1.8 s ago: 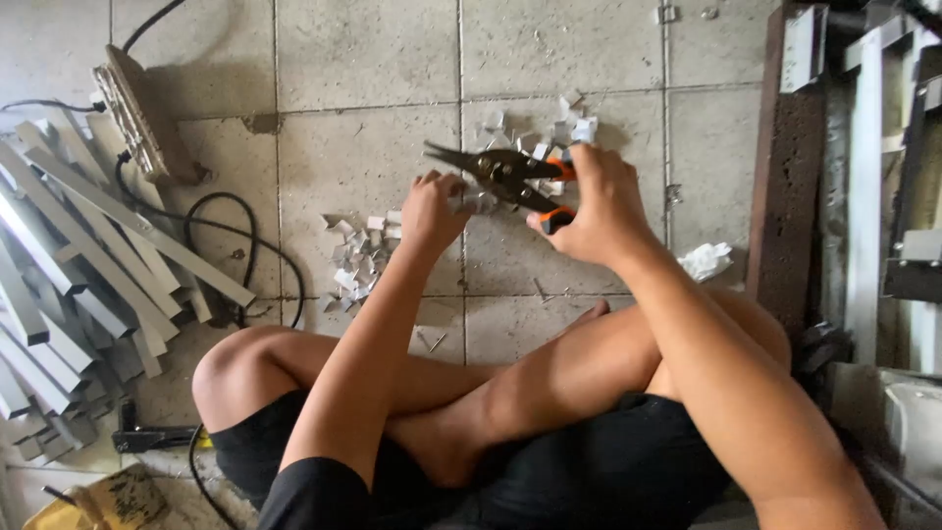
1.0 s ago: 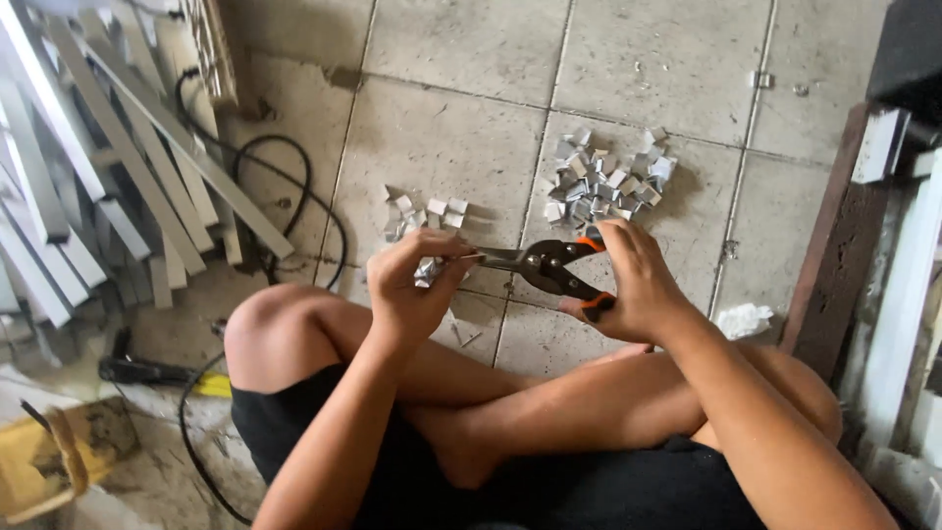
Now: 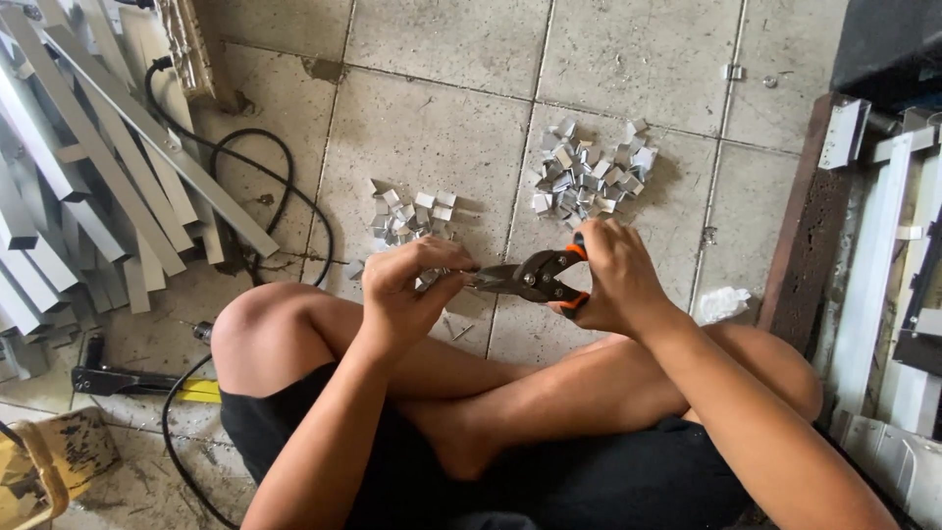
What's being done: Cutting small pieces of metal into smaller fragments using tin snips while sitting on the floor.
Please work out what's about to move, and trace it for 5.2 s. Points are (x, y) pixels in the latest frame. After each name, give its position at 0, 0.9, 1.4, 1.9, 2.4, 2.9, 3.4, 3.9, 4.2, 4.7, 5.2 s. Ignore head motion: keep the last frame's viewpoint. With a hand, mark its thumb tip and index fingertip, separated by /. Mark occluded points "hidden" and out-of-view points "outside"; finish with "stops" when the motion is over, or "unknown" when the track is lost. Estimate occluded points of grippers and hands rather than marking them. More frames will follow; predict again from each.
orange-handled tin snips: (542, 277) (569, 242) (670, 177) (616, 188) (584, 220) (544, 259) (546, 271) (551, 262) (544, 256) (541, 268) (592, 213)
small aluminium angle piece: hidden hidden hidden (529, 215) (494, 237) (474, 257) (477, 259) (464, 256) (463, 258) (462, 269) (425, 242)
left hand: (471, 271)/(467, 268) (469, 261)/(468, 258) (510, 247)/(502, 230) (532, 222)/(525, 213) (491, 241)/(486, 232) (470, 254)/(462, 248) (469, 255)/(470, 259) (459, 252)/(449, 254) (460, 256)/(459, 262) (459, 261)/(461, 268) (426, 248)/(425, 236)
right hand: (563, 292)/(573, 244) (583, 258)/(592, 223) (618, 223)/(660, 190) (601, 242)/(641, 203) (582, 272)/(622, 210) (557, 293)/(581, 229) (590, 283)/(588, 242) (595, 263)/(597, 215) (576, 278)/(585, 210) (579, 286)/(573, 223) (625, 239)/(635, 199)

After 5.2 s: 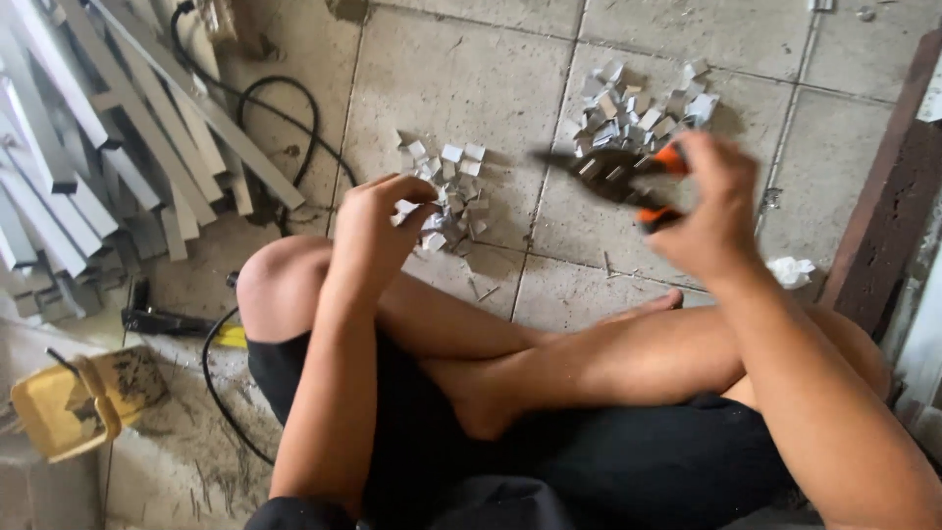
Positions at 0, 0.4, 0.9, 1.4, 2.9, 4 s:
orange-handled tin snips: (612, 175) (688, 122) (635, 146) (610, 178) (587, 210) (584, 209)
small aluminium angle piece: hidden hidden (542, 195) (514, 223) (492, 221) (490, 215)
left hand: (434, 211)/(433, 198) (535, 218)/(534, 188) (550, 202)/(546, 194) (507, 215)/(515, 211) (485, 211)/(483, 213) (482, 213)/(478, 214)
right hand: (648, 204)/(660, 160) (665, 187)/(707, 148) (647, 206)/(668, 189) (637, 229)/(651, 186) (630, 200)/(648, 168) (633, 197)/(642, 165)

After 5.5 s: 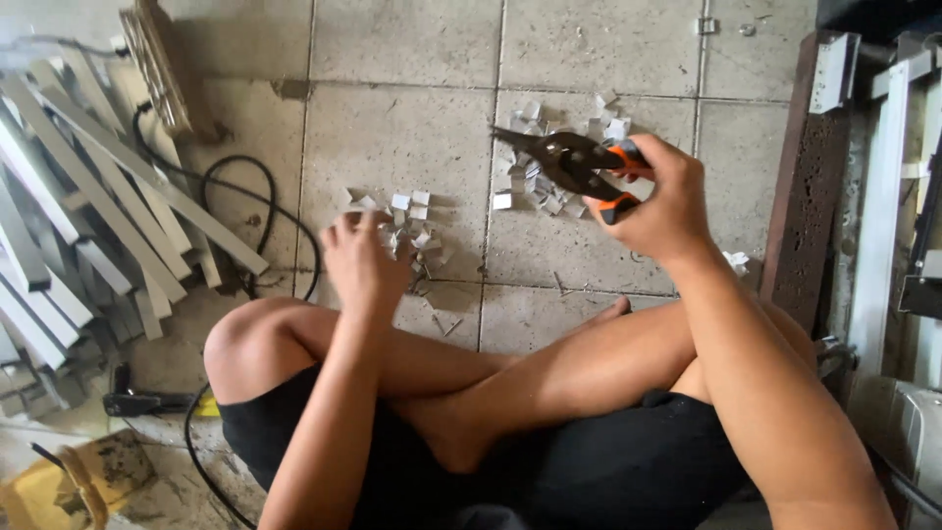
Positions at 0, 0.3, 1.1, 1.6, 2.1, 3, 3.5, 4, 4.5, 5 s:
orange-handled tin snips: (574, 162) (550, 164) (537, 177) (539, 162) (537, 165) (532, 180) (489, 247) (505, 231) (499, 246) (512, 255)
small aluminium angle piece: hidden hidden (501, 215) (488, 239) (479, 246) (479, 236) (397, 244) (381, 244) (404, 253) (420, 276)
left hand: (401, 238)/(385, 222) (507, 223)/(510, 200) (515, 227)/(504, 207) (491, 257)/(491, 219) (479, 253)/(483, 229) (478, 241)/(475, 233) (405, 241)/(396, 237) (380, 242)/(374, 241) (410, 251)/(401, 248) (424, 274)/(411, 271)
right hand: (597, 189)/(610, 160) (585, 194)/(597, 159) (585, 209)/(591, 171) (575, 201)/(600, 142) (571, 203)/(596, 163) (578, 219)/(590, 172) (519, 277)/(528, 213) (527, 264)/(536, 197) (528, 266)/(527, 207) (544, 247)/(536, 231)

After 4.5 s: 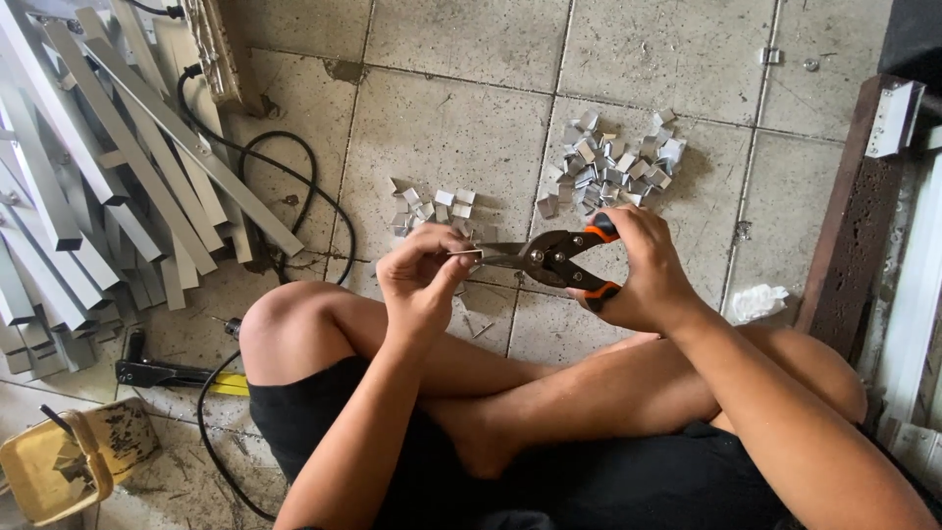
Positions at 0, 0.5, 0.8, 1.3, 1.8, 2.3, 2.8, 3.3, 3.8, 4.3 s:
orange-handled tin snips: (551, 258) (561, 268) (554, 272) (556, 278) (641, 180) (609, 184) (552, 244) (552, 247) (561, 259) (562, 260)
small aluminium angle piece: (467, 255) (483, 281) (483, 281) (476, 284) hidden hidden hidden hidden hidden hidden
small aluminium angle piece: hidden hidden hidden hidden (567, 251) (571, 259) (516, 253) (492, 255) (479, 278) (488, 291)
left hand: (474, 254)/(463, 249) (488, 279)/(474, 274) (485, 281)/(475, 276) (480, 279)/(472, 273) (477, 239)/(473, 209) (549, 259)/(550, 249) (499, 248)/(497, 244) (477, 245)/(481, 246) (480, 262)/(480, 270) (483, 277)/(481, 278)
right hand: (575, 281)/(586, 223) (595, 263)/(591, 247) (576, 286)/(577, 225) (592, 266)/(590, 253) (639, 211)/(673, 179) (612, 229)/(643, 208) (585, 283)/(604, 208) (586, 270)/(601, 201) (603, 242)/(610, 224) (606, 249)/(607, 223)

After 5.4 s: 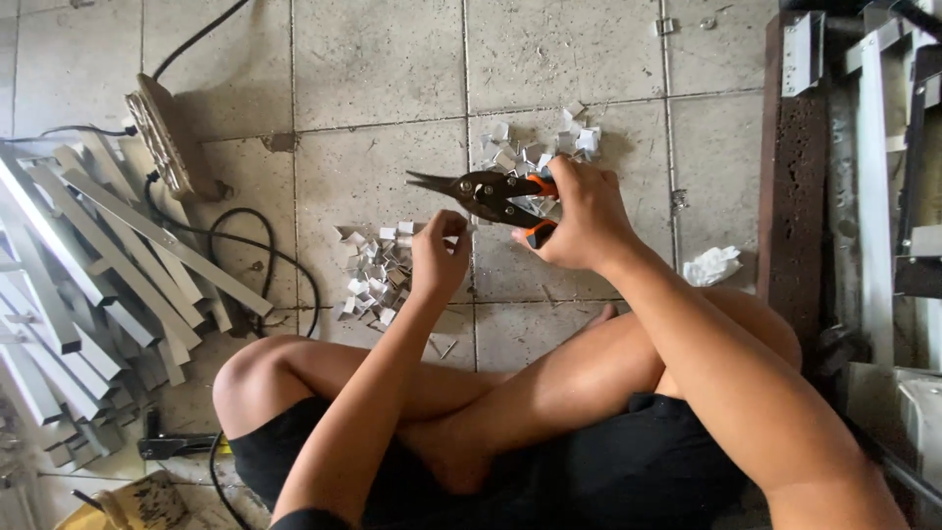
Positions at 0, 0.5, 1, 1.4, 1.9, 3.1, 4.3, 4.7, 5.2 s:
orange-handled tin snips: (487, 194) (486, 244) (496, 249) (497, 254) (495, 248) (513, 176) (493, 261) (480, 274) (484, 258)
small aluminium angle piece: (469, 225) (400, 268) (393, 275) (390, 284) (388, 282) hidden hidden hidden hidden
small aluminium angle piece: hidden hidden hidden hidden hidden (483, 245) (366, 292) stops
left hand: (467, 234)/(464, 224) (407, 268)/(379, 246) (394, 280)/(364, 272) (390, 282)/(362, 271) (388, 281)/(364, 267) (494, 250)/(489, 237) (366, 286)/(351, 276) (364, 292)/(351, 279) (365, 295)/(343, 281)
right hand: (525, 227)/(547, 189) (519, 270)/(531, 215) (557, 250)/(538, 215) (559, 269)/(534, 217) (536, 242)/(533, 213) (541, 224)/(568, 165) (539, 259)/(519, 230) (507, 291)/(499, 241) (514, 255)/(508, 240)

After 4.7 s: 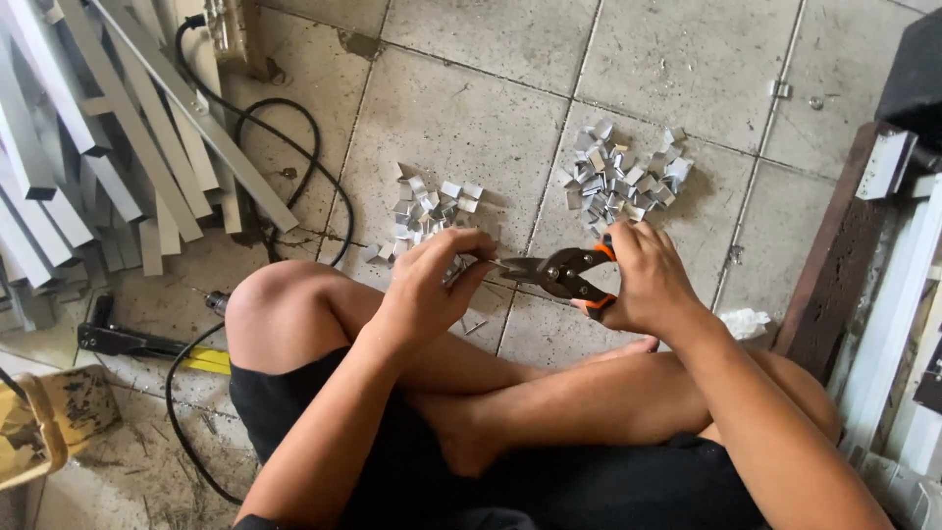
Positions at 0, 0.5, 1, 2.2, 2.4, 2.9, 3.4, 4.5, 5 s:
orange-handled tin snips: (565, 274) (570, 258) (646, 195) (571, 237) (558, 253) (563, 256) (556, 251) (660, 182) (612, 197)
small aluminium angle piece: hidden hidden hidden (488, 241) (489, 242) (490, 266) (466, 247) hidden hidden
left hand: (487, 258)/(493, 242) (483, 261)/(478, 240) (456, 240)/(446, 201) (485, 246)/(485, 238) (480, 244)/(482, 239) (488, 264)/(487, 262) (466, 246)/(464, 230) (545, 200)/(544, 170) (537, 232)/(538, 226)
right hand: (586, 299)/(603, 249) (600, 266)/(607, 250) (653, 231)/(689, 199) (593, 280)/(614, 219) (569, 287)/(595, 224) (588, 261)/(604, 223) (578, 279)/(603, 223) (650, 235)/(700, 204) (634, 249)/(670, 215)

